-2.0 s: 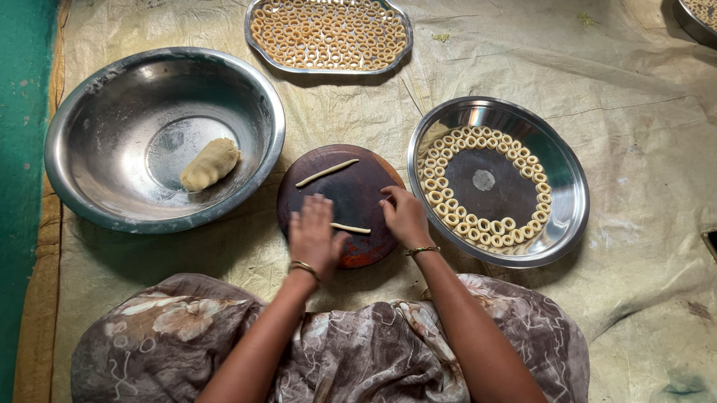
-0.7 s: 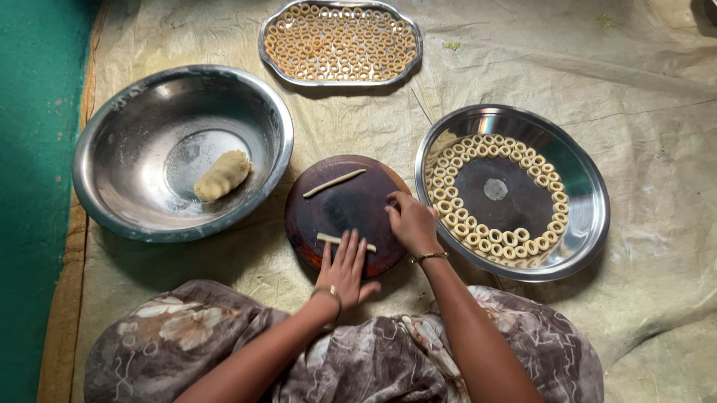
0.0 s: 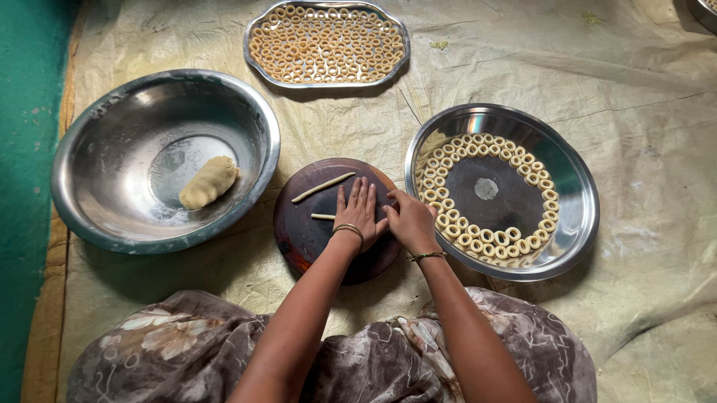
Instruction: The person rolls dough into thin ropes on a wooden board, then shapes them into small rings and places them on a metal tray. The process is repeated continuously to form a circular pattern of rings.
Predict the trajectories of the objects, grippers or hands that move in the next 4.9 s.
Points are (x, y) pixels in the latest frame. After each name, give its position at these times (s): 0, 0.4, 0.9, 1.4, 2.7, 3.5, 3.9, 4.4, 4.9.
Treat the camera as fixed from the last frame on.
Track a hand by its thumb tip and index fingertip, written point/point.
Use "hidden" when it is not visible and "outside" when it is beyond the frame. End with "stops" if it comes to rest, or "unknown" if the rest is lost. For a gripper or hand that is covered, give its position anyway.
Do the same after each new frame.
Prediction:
small piece of pale dough: (338, 218) (335, 246) (338, 215) (339, 243) (331, 218) (333, 225) (330, 236) (332, 241) (324, 255)
left hand: (389, 220)/(372, 185) (386, 283)/(364, 237) (378, 216)/(354, 180) (355, 277)/(344, 238) (317, 222)/(322, 224) (330, 226)/(334, 227) (330, 230)/(332, 239) (332, 236)/(334, 242) (331, 242)/(332, 249)
right hand: (386, 208)/(389, 197) (383, 208)/(386, 198) (386, 206)/(388, 197) (362, 248)/(362, 230) (352, 226)/(347, 220) (337, 231)/(339, 230) (337, 236)/(345, 236) (338, 236)/(332, 234) (334, 249)/(335, 242)

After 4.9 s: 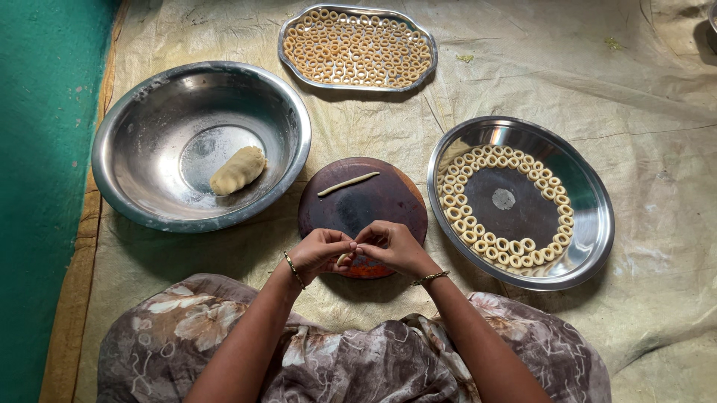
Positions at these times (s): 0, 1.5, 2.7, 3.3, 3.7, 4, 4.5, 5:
small piece of pale dough: (347, 255) (367, 230) (361, 236) (353, 225) stops
left hand: (355, 242)/(354, 250) (362, 229)/(363, 230) (352, 232)/(360, 234) (346, 227)/(355, 223) (346, 229)/(355, 223) (345, 228)/(352, 222) (340, 220)/(349, 228) (345, 226)/(351, 221)
right hand: (357, 249)/(359, 243) (370, 222)/(362, 221) (368, 228)/(365, 214) (377, 217)/(375, 208) (376, 218)/(373, 210) (375, 217)/(372, 210) (375, 217)/(369, 213) (371, 221)/(366, 215)

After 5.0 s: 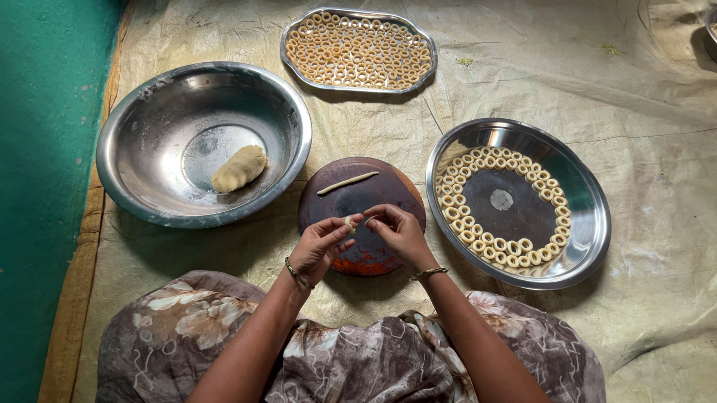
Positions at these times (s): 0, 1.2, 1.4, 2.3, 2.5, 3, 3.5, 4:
small piece of pale dough: (350, 225) (353, 229) (353, 230) (372, 224) (383, 215) (540, 218) (545, 238) hidden
right hand: (371, 222)/(366, 216) (367, 224)/(363, 220) (367, 225)/(362, 221) (376, 225)/(374, 221) (388, 216)/(386, 211) (542, 215)/(545, 213) (541, 239)/(544, 235) (550, 241)/(543, 238)

